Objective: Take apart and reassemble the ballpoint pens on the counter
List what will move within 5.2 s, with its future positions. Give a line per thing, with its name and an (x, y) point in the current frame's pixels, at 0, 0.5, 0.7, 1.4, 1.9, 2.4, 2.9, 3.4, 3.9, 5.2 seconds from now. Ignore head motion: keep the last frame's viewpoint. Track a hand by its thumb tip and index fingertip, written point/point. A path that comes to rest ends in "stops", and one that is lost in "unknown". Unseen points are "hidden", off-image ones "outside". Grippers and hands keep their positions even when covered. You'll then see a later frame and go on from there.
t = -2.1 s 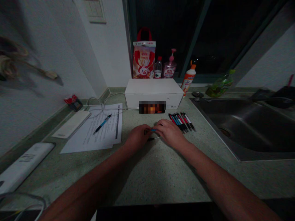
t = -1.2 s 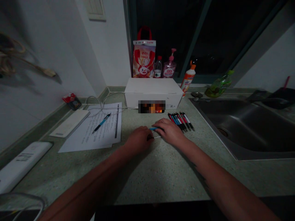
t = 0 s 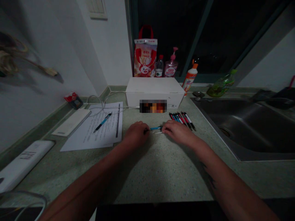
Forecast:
black pen grip section: (146, 131) (148, 129) (150, 129) (155, 124) (155, 125) (155, 127) (159, 126) (158, 139) (159, 130) (155, 127)
left hand: (147, 132)/(149, 132) (150, 131)/(152, 125) (154, 132)/(155, 128) (148, 126)/(150, 127) (149, 126)/(150, 128) (150, 127)/(152, 129) (148, 126)/(150, 129) (143, 132)/(145, 135) (148, 128)/(150, 129) (153, 129)/(153, 129)
right hand: (165, 131)/(163, 134) (158, 131)/(154, 128) (156, 132)/(153, 131) (161, 123)/(159, 127) (158, 125)/(158, 129) (155, 127)/(155, 129) (158, 127)/(157, 125) (156, 142)/(154, 138) (158, 132)/(158, 131) (158, 126)/(155, 129)

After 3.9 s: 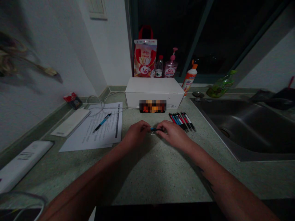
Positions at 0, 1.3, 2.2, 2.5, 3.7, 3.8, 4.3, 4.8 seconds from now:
black pen grip section: (159, 130) (154, 127) (158, 126) (157, 126) (159, 144) stops
left hand: (148, 129)/(150, 130) (153, 129)/(152, 129) (152, 128)/(152, 128) (151, 128)/(152, 128) (146, 132)/(148, 133) (146, 132)/(148, 133) (146, 133)/(148, 136) (149, 134)/(150, 137)
right hand: (157, 133)/(157, 132) (157, 127)/(155, 129) (156, 128)/(156, 125) (156, 129)/(156, 125) (163, 134)/(162, 136) (163, 134)/(161, 136) (163, 133)/(162, 135) (160, 135)/(159, 137)

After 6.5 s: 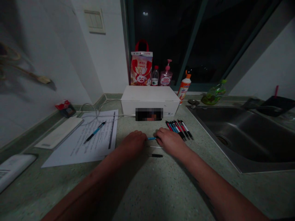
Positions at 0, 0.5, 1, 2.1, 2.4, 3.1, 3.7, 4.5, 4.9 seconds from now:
blue ballpoint pen: (153, 139) (152, 137) (153, 136) (155, 139) (154, 136) (161, 131) (157, 132) (160, 128) (160, 127)
thin white ink refill: (155, 147) (155, 147) (155, 147) (155, 147) (155, 147) (154, 141) (147, 132) (155, 124) (156, 123)
left hand: (141, 141)/(144, 143) (141, 140)/(144, 142) (145, 134)/(146, 135) (148, 139)/(150, 137) (149, 142)/(149, 136) (146, 141)/(148, 143) (141, 131)/(144, 133) (147, 137)/(148, 130) (155, 156)/(155, 157)
right hand: (157, 139)/(156, 139) (157, 139)/(155, 138) (157, 139)/(156, 138) (154, 141)/(152, 139) (155, 139)/(153, 136) (162, 133)/(159, 131) (160, 133)/(157, 131) (160, 131)/(157, 128) (162, 131)/(156, 122)

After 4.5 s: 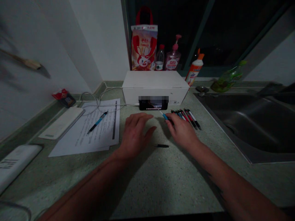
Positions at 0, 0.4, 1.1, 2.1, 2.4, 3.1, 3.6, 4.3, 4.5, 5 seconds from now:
blue ballpoint pen: (166, 118) (167, 117) (163, 118) (158, 125) (158, 126) (160, 127) (158, 126) stops
black pen grip section: (162, 146) (163, 146) (144, 118) hidden hidden hidden hidden hidden hidden hidden
thin white ink refill: (161, 113) (162, 112) (157, 118) hidden hidden hidden hidden hidden hidden hidden
left hand: (153, 128)/(153, 120) (161, 146)/(161, 147) (143, 119)/(146, 119) (148, 124)/(152, 125) (149, 126)/(152, 127) (149, 127)/(153, 128) (149, 124)/(150, 126) stops
right hand: (166, 121)/(163, 117) (168, 121)/(161, 111) (174, 123)/(160, 118) (164, 127)/(156, 126) (163, 127)/(156, 126) (161, 128)/(157, 127) stops

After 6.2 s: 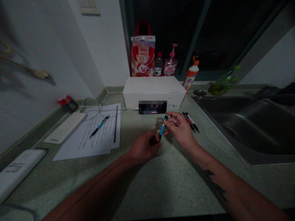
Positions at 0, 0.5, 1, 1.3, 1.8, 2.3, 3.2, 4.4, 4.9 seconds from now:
blue ballpoint pen: (163, 128) (163, 129) (161, 122) (187, 111) (188, 118) (189, 120) stops
blue ballpoint pen: (100, 126) (100, 126) (100, 126) (100, 126) (100, 126) (108, 121) (159, 131) (155, 131) (155, 132)
left hand: (160, 145)/(157, 143) (161, 146)/(157, 144) (159, 141)/(158, 139) (150, 132)/(152, 128) (130, 120)/(130, 115) (102, 125)/(102, 125) (151, 134)/(154, 133) (149, 130)/(150, 136) (150, 133)/(150, 136)
right hand: (163, 121)/(166, 115) (163, 121)/(165, 115) (159, 126)/(157, 120) (188, 114)/(187, 112) (185, 118)/(187, 118) (169, 123)/(167, 122) (161, 135)/(159, 137) (155, 133)/(154, 134) (155, 135)/(153, 133)

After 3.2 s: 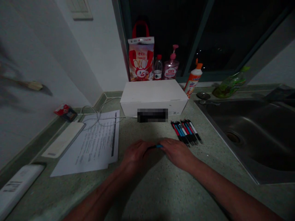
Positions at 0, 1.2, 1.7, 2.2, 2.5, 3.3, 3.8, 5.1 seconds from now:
blue ballpoint pen: (158, 146) (154, 146) (155, 146) (159, 143) (165, 139) (162, 142) (168, 137) (159, 141)
black pen grip section: hidden hidden hidden hidden (140, 145) (155, 173) stops
thin white ink refill: hidden hidden hidden hidden (155, 137) (154, 141) (157, 143) (156, 149)
left hand: (150, 148)/(154, 146) (149, 143)/(149, 149) (149, 145)/(150, 148) (147, 143)/(149, 144) (142, 139)/(144, 137) (148, 145)/(151, 143) (146, 146)/(149, 147) (150, 151)/(153, 152)
right hand: (161, 147)/(159, 149) (155, 146)/(154, 146) (155, 148)/(152, 145) (160, 143)/(156, 140) (167, 138)/(160, 136) (163, 141)/(157, 139) (169, 138)/(165, 136) (158, 149)/(156, 147)

